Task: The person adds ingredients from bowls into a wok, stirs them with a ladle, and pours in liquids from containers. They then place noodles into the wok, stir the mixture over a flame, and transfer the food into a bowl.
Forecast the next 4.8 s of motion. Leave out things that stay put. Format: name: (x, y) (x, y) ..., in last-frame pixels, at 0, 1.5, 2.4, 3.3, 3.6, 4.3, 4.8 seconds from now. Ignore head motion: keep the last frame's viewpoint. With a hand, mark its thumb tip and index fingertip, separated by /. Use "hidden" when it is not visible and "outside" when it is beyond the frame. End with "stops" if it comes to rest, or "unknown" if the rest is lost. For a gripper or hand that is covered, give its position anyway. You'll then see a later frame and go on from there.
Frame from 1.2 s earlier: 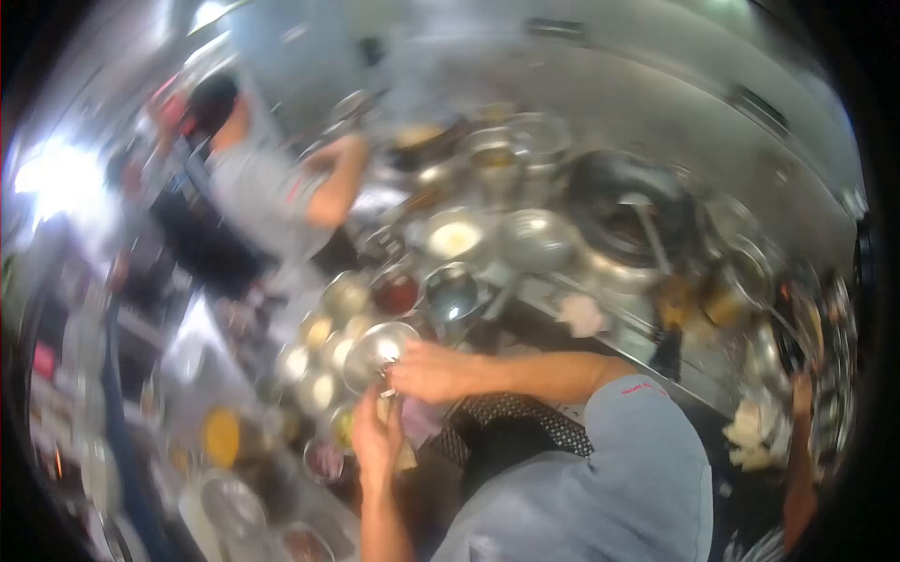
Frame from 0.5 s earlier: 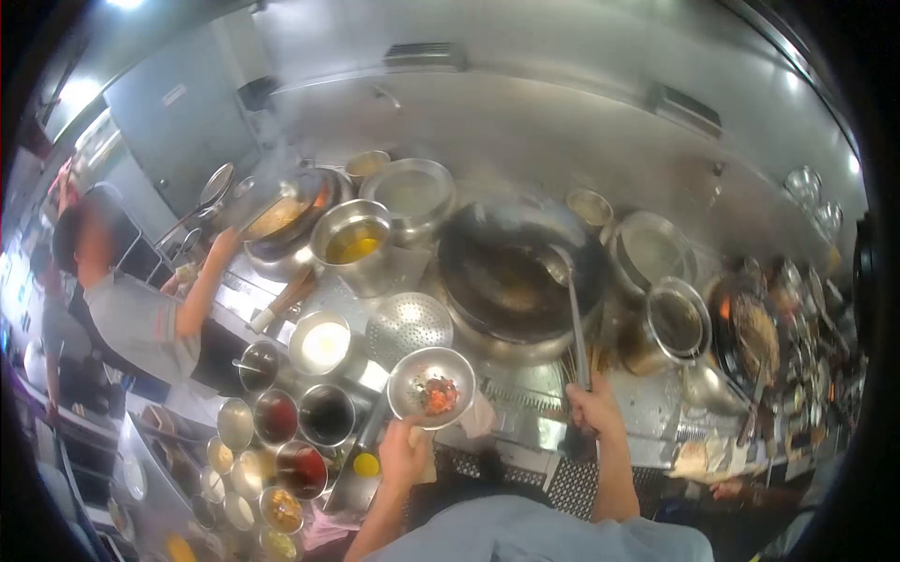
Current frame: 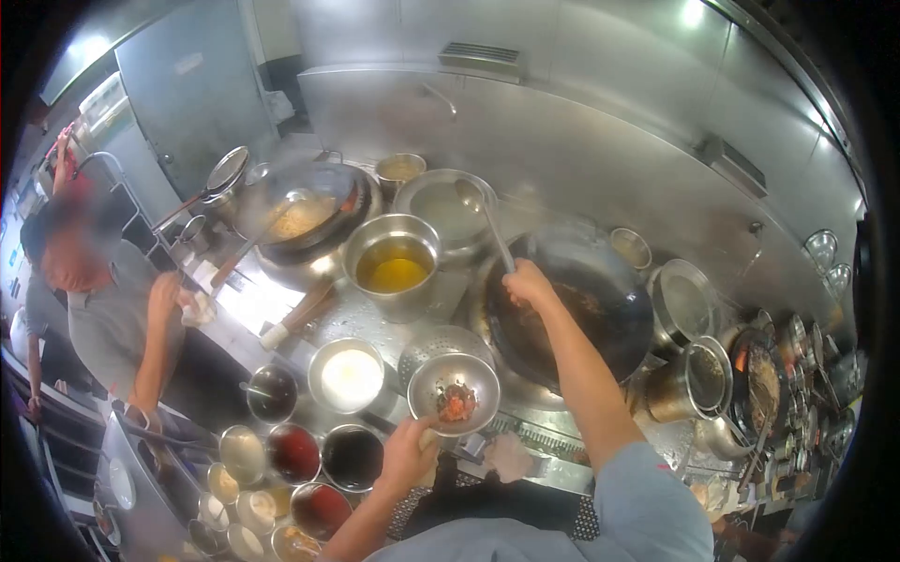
small steel bowl: (453, 393) (584, 319) (592, 300) outside outside stops
long steel ladle: (491, 225) (680, 375) (633, 355) (536, 435) (397, 501) (388, 544) (419, 534)
beige cloth: (426, 457) (553, 340) (541, 389) outside outside outside outside
left hand: (436, 439)/(431, 421) (565, 319)/(557, 324) (557, 354)/(549, 333) outside outside outside outside
right hand: (506, 278)/(509, 278) (650, 470)/(658, 440) (624, 430)/(623, 406) (548, 466)/(538, 450) (472, 546)/(462, 526) outside/(453, 552) (514, 554)/(483, 547)

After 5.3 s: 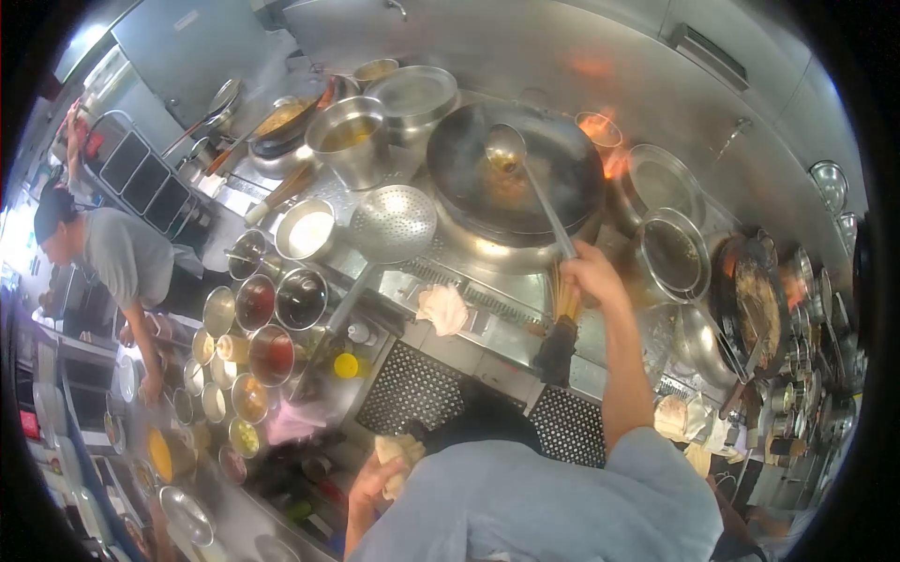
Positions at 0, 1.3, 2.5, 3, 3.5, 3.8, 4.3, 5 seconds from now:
long steel ladle: (537, 190) (200, 367) (213, 323) (181, 379) (230, 478) (230, 471) (227, 456) (200, 428)
beige cloth: (398, 459) (219, 399) (223, 318) (206, 411) (259, 485) (258, 480) (252, 468) (223, 437)
metal sauce spoon: (239, 256) (239, 256) (227, 224) (242, 246) hidden hidden hidden hidden
small metal seasoning spoon: hidden hidden hidden hidden hidden (195, 341) (196, 339) (172, 367)
left hand: (397, 459)/(403, 441) (208, 400)/(226, 388) (213, 322)/(229, 314) (199, 423)/(211, 403) (256, 495)/(262, 485) (256, 490)/(261, 478) (247, 475)/(256, 464) (215, 444)/(225, 429)
right hand: (564, 276)/(560, 256) (152, 318)/(131, 303) (231, 212)/(236, 209) (240, 243)/(246, 237) (185, 363)/(185, 358) (187, 329)/(194, 329) (187, 316)/(194, 318) (162, 332)/(168, 338)

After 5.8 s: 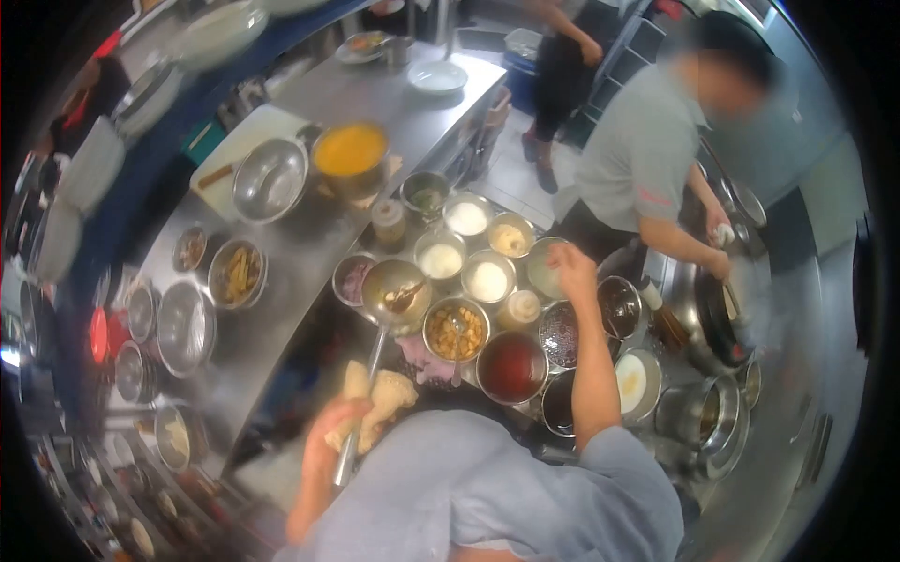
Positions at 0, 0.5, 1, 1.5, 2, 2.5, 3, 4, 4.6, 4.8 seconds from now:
long steel ladle: (378, 348) (373, 350) (381, 356) (358, 360) (343, 353) (288, 362) (297, 311) (298, 311) (290, 322) (304, 323)
beige cloth: (380, 400) (377, 399) (381, 400) (361, 407) (349, 408) (307, 401) (313, 354) (292, 362) (275, 372) (286, 367)
squeeze bottle of amber liquid: (519, 311) (519, 311) (519, 311) hidden hidden hidden hidden (472, 242) (407, 261) (447, 297)
squeeze bottle of dark liquid: (388, 222) (388, 222) (388, 222) (388, 222) (388, 222) (376, 217) (362, 213) hidden (388, 224) (388, 224)
small metal seasoning spoon: (496, 260) (493, 271) (481, 264) (450, 258) hidden hidden hidden hidden hidden hidden
left hand: (365, 406)/(380, 397) (363, 403)/(380, 397) (371, 405)/(385, 393) (352, 412)/(367, 401) (339, 413)/(359, 401) (304, 405)/(313, 395) (300, 355)/(316, 339) (280, 365)/(303, 354) (262, 368)/(290, 358) (270, 365)/(297, 362)
right hand: (563, 245)/(558, 243) (516, 260)/(515, 262) (519, 247)/(513, 251) (472, 243)/(470, 246) (422, 252)/(436, 211) (335, 244)/(310, 236) (369, 231)/(359, 195) (465, 292)/(481, 236) (426, 283)/(432, 251) (439, 335)/(460, 288)

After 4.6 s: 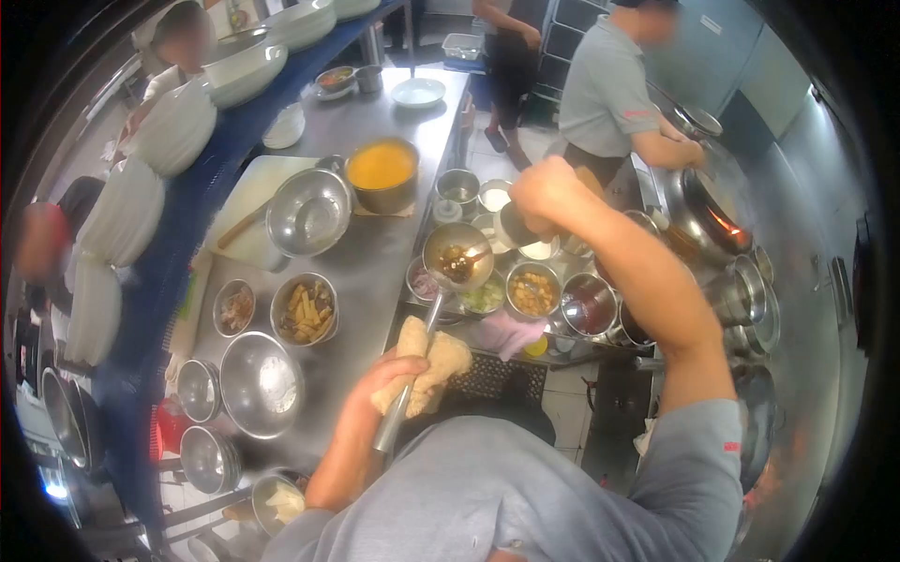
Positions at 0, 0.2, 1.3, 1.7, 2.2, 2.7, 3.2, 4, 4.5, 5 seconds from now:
long steel ladle: (436, 308) (445, 306) (442, 345) (442, 349) (452, 349) (506, 295) (743, 446) (737, 455) (724, 454) (730, 452)
beige cloth: (433, 362) (439, 356) (440, 397) (434, 395) (450, 393) (514, 324) (609, 406) (706, 417) stops
squeeze bottle of amber liquid: (517, 225) (540, 253) (580, 247) stops
left hand: (425, 360)/(438, 347) (428, 357)/(442, 351) (432, 396)/(442, 387) (430, 394)/(442, 385) (438, 394)/(456, 385) (523, 328)/(530, 306) (621, 375)/(628, 401) (712, 415)/(717, 412) (717, 424)/(723, 415) (714, 419)/(714, 412)
right hand: (551, 229)/(541, 208) (554, 279)/(550, 240) (551, 310)/(547, 304) (553, 313)/(544, 308) (553, 319)/(560, 327) (489, 419)/(455, 401) (687, 477)/(687, 468) (706, 479)/(709, 474) (692, 476)/(696, 472) (708, 473)/(707, 469)

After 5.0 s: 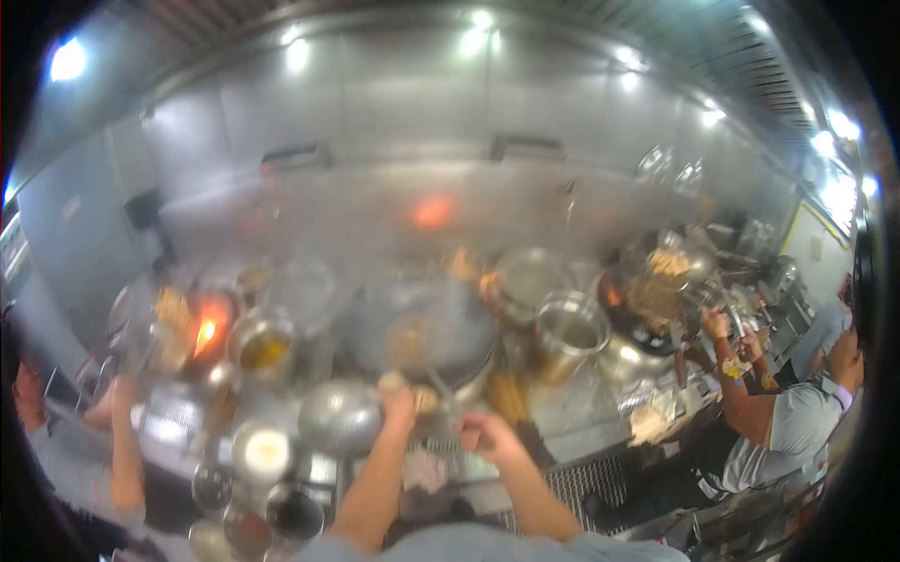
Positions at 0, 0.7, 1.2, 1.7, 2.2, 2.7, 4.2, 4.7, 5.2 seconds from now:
long steel ladle: (439, 386) (461, 340) (427, 349) (461, 352) (419, 364) (440, 333) (274, 451) (270, 458) (302, 412)
beige cloth: (408, 392) (403, 385) (400, 383) (407, 382) (399, 378) (408, 382) (259, 480) (259, 482) (250, 472)
left hand: (403, 383)/(396, 376) (404, 377)/(388, 376) (400, 376)/(386, 377) (405, 378)/(390, 377) (405, 376)/(391, 377) (406, 377)/(392, 379) (249, 470)/(253, 467) (250, 472)/(254, 471) (224, 462)/(243, 448)
right hand: (465, 416)/(460, 418) (470, 392)/(456, 387) (449, 396)/(441, 398) (467, 408)/(458, 407) (447, 376)/(449, 373) (454, 401)/(448, 402) (348, 503)/(347, 509) (338, 491)/(336, 488) (386, 476)/(389, 473)

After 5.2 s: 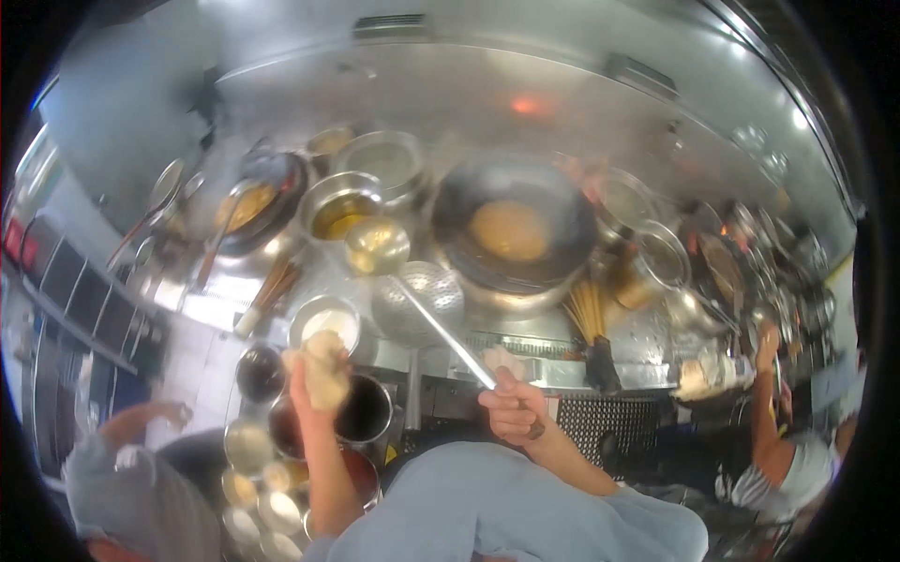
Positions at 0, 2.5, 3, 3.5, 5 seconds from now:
long steel ladle: (418, 305) hidden hidden (568, 274) (579, 262)
beige cloth: (325, 370) outside outside outside (493, 228)
steel bowl of yellow food strips: outside outside outside outside (523, 184)
left hand: (295, 359)/(318, 341) outside outside outside (499, 197)/(490, 186)

